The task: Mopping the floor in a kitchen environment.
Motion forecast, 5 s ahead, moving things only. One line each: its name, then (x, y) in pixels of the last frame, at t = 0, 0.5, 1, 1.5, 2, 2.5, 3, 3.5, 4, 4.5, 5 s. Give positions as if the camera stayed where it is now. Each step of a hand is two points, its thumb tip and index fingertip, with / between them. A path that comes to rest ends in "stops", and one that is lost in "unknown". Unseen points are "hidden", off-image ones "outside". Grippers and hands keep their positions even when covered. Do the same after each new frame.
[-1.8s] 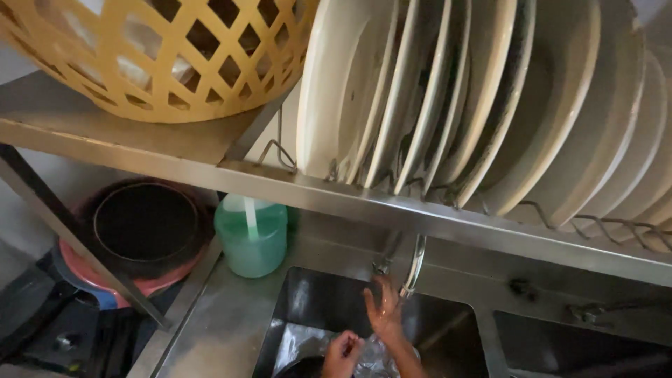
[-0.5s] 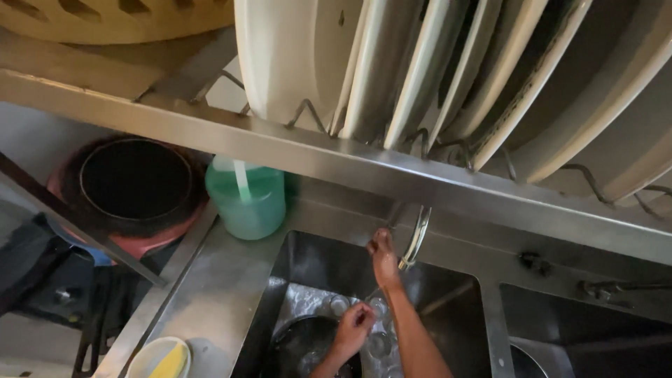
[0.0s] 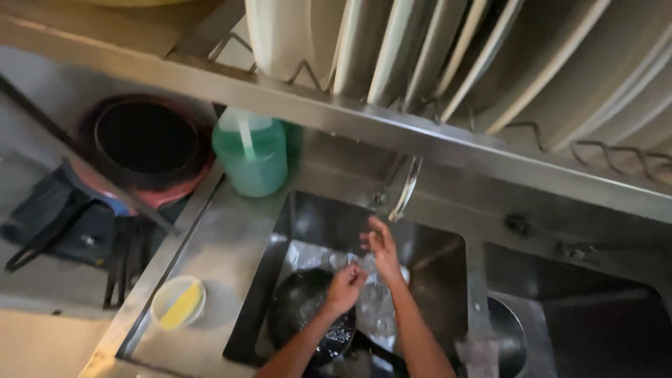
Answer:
left hand: (363, 275)/(364, 278) (358, 300)/(344, 277) (340, 324)/(341, 313) (297, 349)/(304, 340) outside outside outside outside outside outside outside
right hand: (372, 232)/(372, 220) (364, 289)/(370, 276) outside/(351, 345) outside outside outside outside outside outside outside outside

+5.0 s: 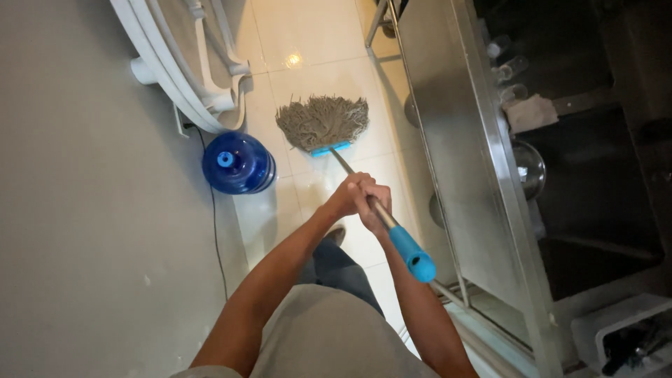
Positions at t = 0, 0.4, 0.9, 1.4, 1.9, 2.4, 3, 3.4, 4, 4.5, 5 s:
string mop with metal pole and blue grip: (348, 169) (333, 191) (377, 247) (421, 344) outside outside outside outside outside (539, 349) (486, 357)
left hand: (374, 198)/(368, 195) (362, 219)/(353, 213) (385, 262)/(374, 257) (394, 338)/(393, 333) outside outside outside outside (477, 364)/(463, 351) (544, 301)/(522, 293) (503, 321)/(476, 317)
right hand: (351, 187)/(362, 201) (335, 215)/(347, 231) (371, 264)/(367, 280) (404, 336)/(399, 355) outside outside outside outside (412, 336)/(405, 345) (439, 284)/(429, 292) (411, 314)/(405, 317)

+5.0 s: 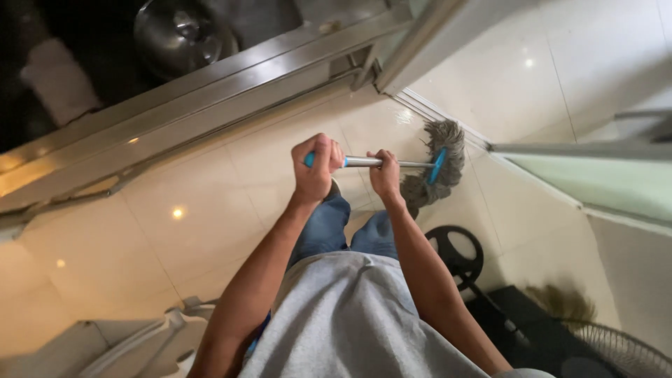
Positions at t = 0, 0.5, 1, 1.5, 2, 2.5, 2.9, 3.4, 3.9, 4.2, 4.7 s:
string mop with metal pole and blue grip: (362, 162) (492, 187) (586, 236) (628, 263) (610, 248) (539, 209) (454, 182) (369, 175) (297, 197) (277, 206) (260, 230)
left hand: (324, 135)/(327, 162) (448, 162)/(436, 182) (563, 232)/(548, 238) (620, 272)/(605, 273) (594, 248)/(577, 251) (504, 187)/(494, 203) (405, 157)/(400, 180) (291, 166)/(291, 189) (197, 223)/(209, 245) (187, 240)/(198, 266) (170, 277)/(188, 300)
right hand: (371, 156)/(374, 160) (444, 174)/(449, 181) (529, 216)/(533, 224) (565, 246)/(567, 249) (554, 230)/(556, 236) (490, 188)/(493, 197) (399, 161)/(413, 182) (319, 171)/(333, 178) (259, 207)/(277, 205) (257, 216)/(265, 211) (251, 235)/(251, 233)

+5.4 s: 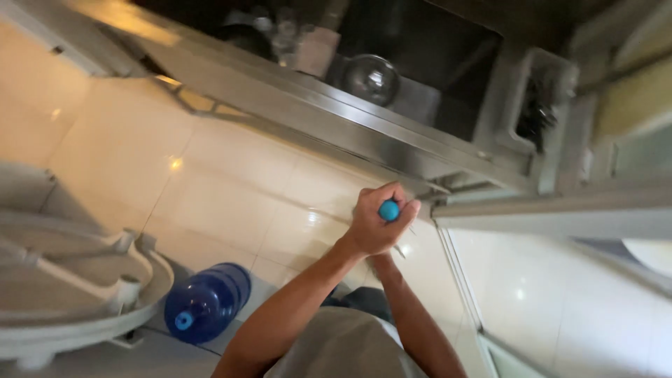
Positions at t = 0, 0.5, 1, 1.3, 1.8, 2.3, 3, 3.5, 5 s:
string mop with metal pole and blue grip: (388, 211) (413, 237) (447, 260) (428, 258) (430, 262) (540, 291) (569, 312) (509, 286) (328, 202)
left hand: (417, 204)/(398, 214) (531, 277)/(507, 268) (530, 299)/(527, 286) (511, 298)/(507, 269) (452, 276)/(449, 264) (560, 300)/(548, 301) (576, 318)/(561, 323) (509, 292)/(510, 294) (354, 213)/(355, 215)
right hand: (393, 206)/(384, 211) (412, 225)/(415, 235) (463, 254)/(464, 254) (452, 267)/(454, 268) (483, 282)/(483, 294) (636, 329)/(636, 353) outside (622, 330)/(613, 348) (393, 216)/(399, 236)

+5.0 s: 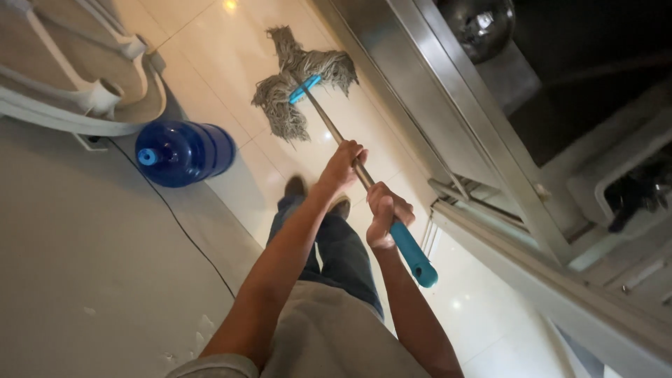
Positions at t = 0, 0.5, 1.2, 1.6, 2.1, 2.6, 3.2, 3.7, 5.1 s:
string mop with metal pole and blue grip: (336, 134) (283, 71) outside outside outside outside outside outside (230, 80)
left hand: (359, 161)/(359, 163) (330, 102)/(322, 108) (265, 6)/(259, 17) outside outside outside outside outside (283, 119)/(268, 122)
right hand: (389, 195)/(381, 217) (315, 107)/(316, 132) outside/(223, 2) outside outside outside outside outside (187, 102)/(193, 127)

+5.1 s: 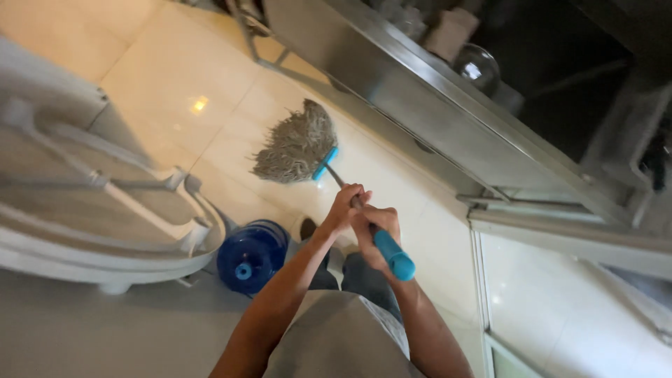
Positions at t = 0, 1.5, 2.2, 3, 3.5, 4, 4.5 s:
string mop with metal pole and blue grip: (341, 183) (531, 319) (510, 276) (466, 198) (450, 187) (448, 192) (471, 275)
left hand: (370, 195)/(357, 202) (524, 342)/(508, 337) (498, 298)/(494, 295) (454, 229)/(450, 228) (436, 214)/(431, 215) (439, 218)/(434, 217) (461, 300)/(449, 297)
right hand: (355, 214)/(363, 231) outside (585, 362)/(565, 370) (523, 273)/(502, 281) (489, 258)/(470, 265) (476, 259)/(459, 266) (526, 360)/(503, 374)

